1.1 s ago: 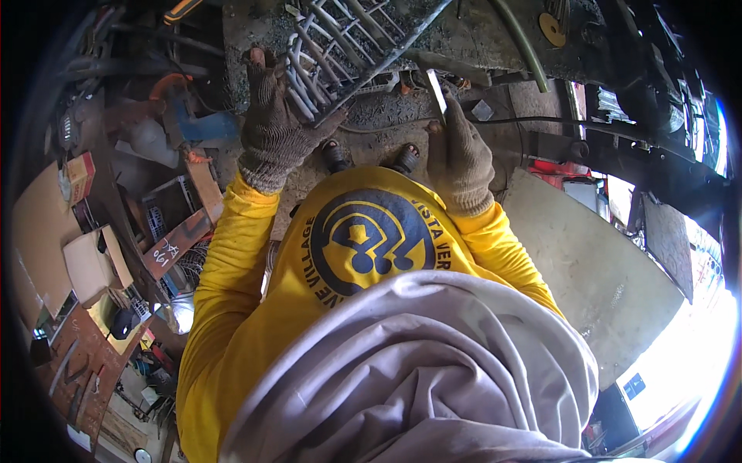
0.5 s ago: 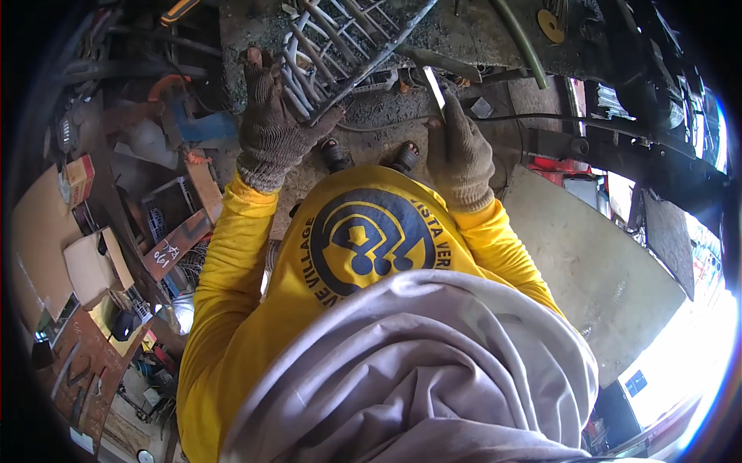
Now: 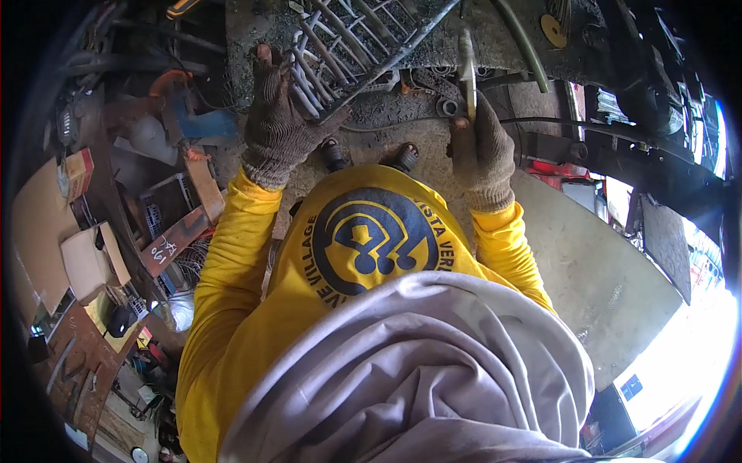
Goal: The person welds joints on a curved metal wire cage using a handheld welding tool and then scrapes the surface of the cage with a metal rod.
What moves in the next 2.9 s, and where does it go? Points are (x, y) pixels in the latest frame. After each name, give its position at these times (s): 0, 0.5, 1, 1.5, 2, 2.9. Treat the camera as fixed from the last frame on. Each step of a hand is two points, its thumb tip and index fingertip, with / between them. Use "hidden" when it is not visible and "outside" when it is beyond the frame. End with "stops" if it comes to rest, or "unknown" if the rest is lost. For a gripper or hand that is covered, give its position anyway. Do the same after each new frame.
chipping hammer with metal handle: (470, 72) (407, 75) (437, 76) (429, 74) (423, 96) (434, 98)
right hand: (454, 122)/(455, 103) (421, 120)/(425, 97) (424, 124)/(441, 88) (425, 122)/(435, 89) (418, 133)/(427, 95) (424, 131)/(435, 98)

